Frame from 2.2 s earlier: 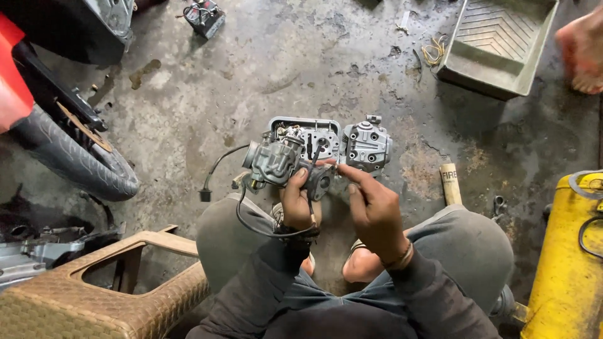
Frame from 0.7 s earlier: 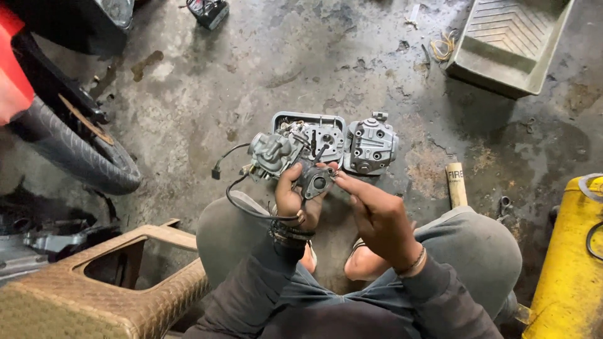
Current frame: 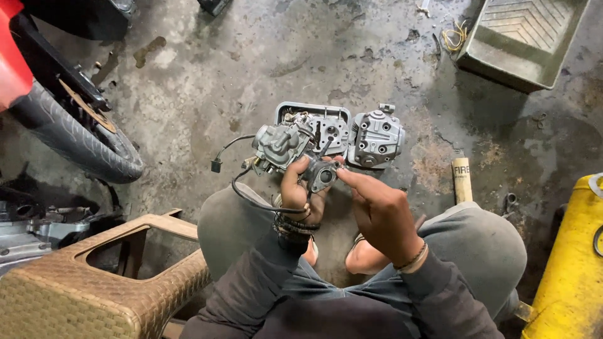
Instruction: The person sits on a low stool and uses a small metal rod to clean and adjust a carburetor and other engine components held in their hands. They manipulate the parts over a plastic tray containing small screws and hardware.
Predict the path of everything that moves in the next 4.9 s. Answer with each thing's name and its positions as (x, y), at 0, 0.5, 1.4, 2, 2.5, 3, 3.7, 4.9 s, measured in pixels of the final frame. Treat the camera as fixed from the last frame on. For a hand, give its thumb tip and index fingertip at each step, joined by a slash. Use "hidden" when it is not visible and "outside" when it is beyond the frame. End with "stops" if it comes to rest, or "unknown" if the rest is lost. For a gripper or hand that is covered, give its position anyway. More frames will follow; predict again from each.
gray metal carburetor with black hoses: (288, 153) (285, 151) (300, 149) (304, 149) (289, 151) (278, 155) (284, 156) (312, 149)
thin metal rod: hidden hidden hidden hidden (355, 181) (351, 182) (357, 171) (374, 168)
left hand: (308, 156)/(325, 159) (299, 153)/(321, 155) (315, 157)/(338, 166) (319, 160)/(340, 171) (307, 160)/(334, 157) (302, 162)/(320, 150) (310, 164)/(322, 150) (336, 161)/(350, 155)
right hand: (359, 191)/(338, 171) (349, 203)/(329, 184) (358, 207)/(330, 195) (359, 219)/(328, 205) (367, 190)/(354, 177) (369, 196)/(354, 183) (374, 184)/(360, 173) (387, 177)/(373, 165)

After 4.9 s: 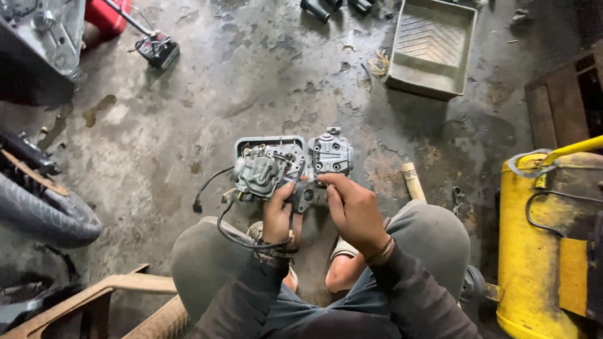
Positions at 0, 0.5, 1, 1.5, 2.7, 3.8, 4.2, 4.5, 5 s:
gray metal carburetor with black hoses: (266, 176) (261, 180) (246, 183) (250, 182) (252, 182) (246, 183) (248, 183) (252, 188) (259, 194)
thin metal rod: (319, 183) (312, 186) (309, 196) (313, 197) (305, 192) (300, 198) (307, 195) (309, 195) (313, 195)
left hand: (290, 183)/(301, 175) (284, 188)/(299, 180) (267, 185)/(277, 174) (268, 186)/(281, 173) (272, 189)/(284, 181) (266, 187)/(276, 181) (268, 189)/(278, 182) (279, 195)/(286, 186) (286, 199)/(286, 186)
right hand: (333, 188)/(319, 180) (323, 190)/(309, 181) (319, 202)/(305, 193) (323, 200)/(308, 191) (323, 197)/(305, 193) (316, 203)/(301, 201) (319, 200)/(310, 194) (304, 202)/(306, 196) (307, 202)/(310, 199)

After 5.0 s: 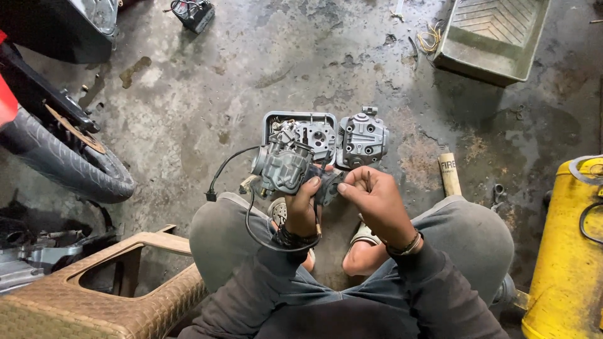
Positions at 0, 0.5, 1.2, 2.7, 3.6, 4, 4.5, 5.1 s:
gray metal carburetor with black hoses: (287, 171) (281, 162) (292, 161) (299, 160) (298, 163) (295, 161) (300, 164) (300, 165)
thin metal rod: (346, 180) (351, 180) (388, 188) (363, 201) hidden hidden hidden (382, 201)
left hand: (316, 180)/(316, 166) (301, 169)/(315, 164) (312, 172)/(324, 169) (316, 176)/(326, 173) (312, 180)/(315, 173) (315, 176)/(318, 169) (322, 175)/(328, 173) (324, 174)/(329, 169)
right hand: (339, 186)/(342, 183) (350, 185)/(349, 176) (345, 188)/(335, 183) (347, 187)/(340, 179) (328, 194)/(345, 188) (339, 185)/(348, 184) (320, 204)/(352, 185) (320, 205)/(347, 177)

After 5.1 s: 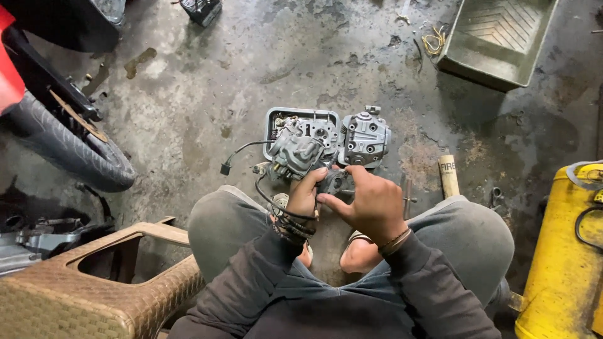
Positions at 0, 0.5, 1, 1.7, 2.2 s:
thin metal rod: (382, 196) (369, 189) (357, 183) (372, 188) (384, 192)
right hand: (321, 198)/(348, 172) (323, 194)/(356, 192) (336, 178)/(363, 192) (339, 183)/(354, 192) (352, 181)/(340, 183)

